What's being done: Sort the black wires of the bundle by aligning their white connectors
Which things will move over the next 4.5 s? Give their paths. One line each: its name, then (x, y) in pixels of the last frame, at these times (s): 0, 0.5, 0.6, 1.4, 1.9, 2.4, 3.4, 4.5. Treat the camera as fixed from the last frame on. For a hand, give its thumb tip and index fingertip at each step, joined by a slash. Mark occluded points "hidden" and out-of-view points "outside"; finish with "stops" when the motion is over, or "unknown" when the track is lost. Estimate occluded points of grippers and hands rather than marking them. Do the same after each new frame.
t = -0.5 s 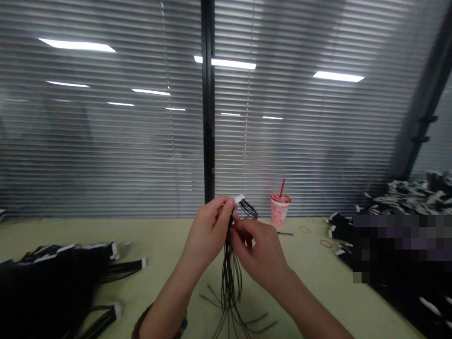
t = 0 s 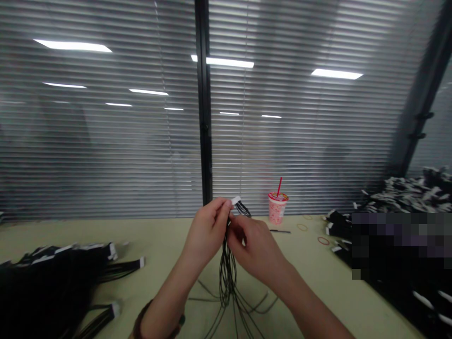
black wire bundle with white connectors: (227, 252) (224, 242) (223, 242) (217, 245) (218, 252) (221, 254) (221, 255) (226, 254)
left hand: (233, 203)/(235, 214) (225, 198)/(229, 206) (222, 198)/(225, 205) (221, 200)/(224, 206) (226, 203)/(228, 210) (232, 205)/(233, 217) (230, 203)/(233, 216) (236, 206)/(237, 217)
right hand: (232, 232)/(232, 237) (264, 227)/(255, 230) (296, 208)/(288, 209) (358, 172)/(346, 166) (296, 193)/(292, 201) (241, 218)/(235, 231) stops

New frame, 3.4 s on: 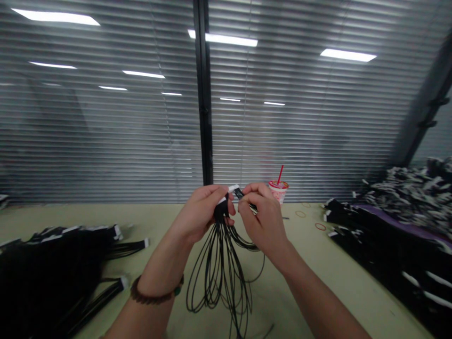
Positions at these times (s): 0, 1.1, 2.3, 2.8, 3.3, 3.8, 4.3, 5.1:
black wire bundle with white connectors: (222, 235) (226, 235) (209, 228) (216, 225) (224, 220) (217, 221) (215, 215) (215, 222)
left hand: (231, 187)/(234, 199) (237, 190)/(238, 201) (215, 179)/(218, 188) (218, 179)/(222, 184) (218, 176)/(223, 182) (214, 176)/(221, 181) (211, 174)/(216, 181) (221, 182)/(225, 189)
right hand: (242, 201)/(238, 212) (240, 201)/(239, 213) (254, 191)/(263, 187) (249, 192)/(255, 182) (230, 208)/(226, 214) (225, 209)/(224, 213) (236, 213)/(229, 210) (372, 162)/(374, 149)

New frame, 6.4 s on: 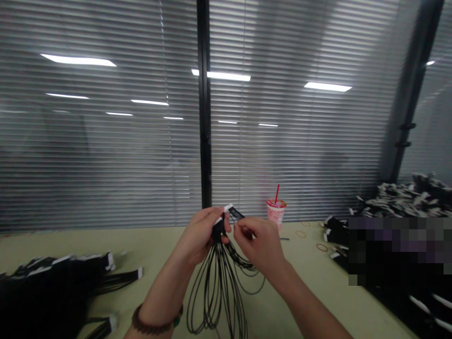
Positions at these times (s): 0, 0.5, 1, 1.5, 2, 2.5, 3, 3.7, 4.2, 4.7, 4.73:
black wire bundle with white connectors: (220, 252) (221, 253) (220, 253) (222, 253) (218, 255) (219, 257) (197, 243) (222, 244) (229, 252) stops
left hand: (227, 208)/(229, 217) (227, 209)/(229, 216) (226, 211)/(229, 217) (232, 209)/(235, 217) (231, 210)/(234, 225) (231, 211)/(234, 225) (205, 199)/(210, 206) (221, 203)/(225, 211) (231, 207)/(234, 218) stops
right hand: (239, 228)/(238, 236) (238, 227)/(235, 234) (238, 226)/(236, 232) (240, 223)/(242, 229) (238, 224)/(233, 226) (238, 224)/(236, 229) (240, 217)/(248, 216) (237, 226)/(242, 231) (231, 232)/(232, 241) (233, 235)/(230, 241) (233, 236)/(231, 241)

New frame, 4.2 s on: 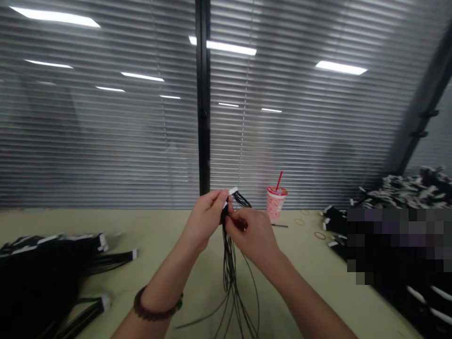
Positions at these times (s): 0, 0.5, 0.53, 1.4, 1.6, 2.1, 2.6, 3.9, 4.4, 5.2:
black wire bundle with white connectors: (227, 239) (227, 241) (227, 239) (202, 230) (206, 233) (204, 236) (224, 243) (211, 234) (193, 227) (201, 230)
left hand: (231, 192)/(233, 204) (230, 193)/(234, 204) (230, 192)/(234, 204) (211, 187)/(211, 193) (214, 191)/(214, 196) (213, 194)/(215, 200) (234, 200)/(233, 213) (221, 192)/(222, 202) (207, 185)/(208, 195) (205, 184)/(208, 192)
right hand: (230, 219)/(231, 227) (232, 222)/(229, 228) (232, 222)/(229, 227) (322, 194)/(308, 189) (340, 175)/(333, 172) (341, 171)/(337, 171) (236, 211)/(237, 222) (236, 211)/(242, 203) (245, 202)/(250, 212) (237, 209)/(242, 205)

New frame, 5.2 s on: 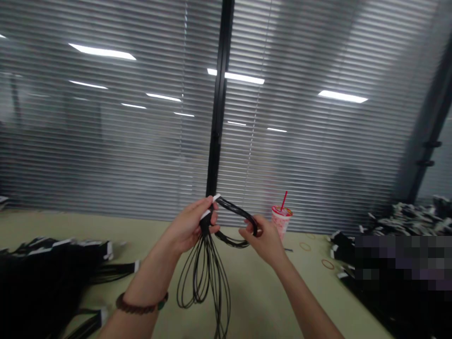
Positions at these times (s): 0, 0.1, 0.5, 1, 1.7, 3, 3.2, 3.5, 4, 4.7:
black wire bundle with white connectors: (207, 245) (208, 245) (215, 245) (217, 250) (206, 242) (218, 252) (218, 252) (218, 253) stops
left hand: (215, 199)/(217, 207) (216, 201)/(218, 208) (224, 203)/(225, 212) (227, 203)/(229, 212) (211, 194)/(214, 203) (235, 209)/(234, 220) (236, 209)/(234, 221) (237, 209)/(234, 220) (235, 209)/(235, 222) (237, 210)/(237, 225)
right hand: (243, 226)/(247, 223) (244, 226)/(249, 214) (225, 241)/(223, 250) (222, 244)/(219, 254) (262, 234)/(253, 234) (239, 230)/(238, 238) (240, 230)/(238, 238) (240, 230)/(241, 239) stops

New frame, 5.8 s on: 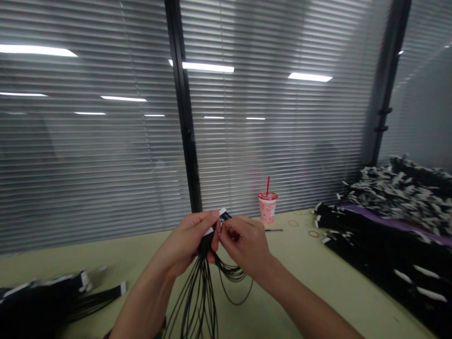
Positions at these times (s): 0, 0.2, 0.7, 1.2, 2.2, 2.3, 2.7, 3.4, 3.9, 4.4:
black wire bundle with white connectors: (203, 264) (202, 263) (206, 263) (205, 261) (205, 241) (206, 241) (211, 243) (213, 245) (209, 245) (205, 248)
left hand: (221, 211)/(221, 232) (222, 211)/(222, 232) (223, 213)/(223, 233) (220, 211)/(221, 229) (191, 196)/(198, 205) (191, 196)/(199, 204) (197, 197)/(205, 205) (202, 198)/(210, 206) (200, 198)/(207, 207) (204, 201)/(207, 211)
right hand: (224, 228)/(224, 237) (224, 229)/(226, 239) (225, 224)/(224, 233) (224, 224)/(225, 227) (224, 225)/(226, 229) (219, 231)/(216, 233) (217, 235)/(210, 235) (218, 238)/(213, 239) (222, 237)/(212, 230) (285, 185)/(281, 180)

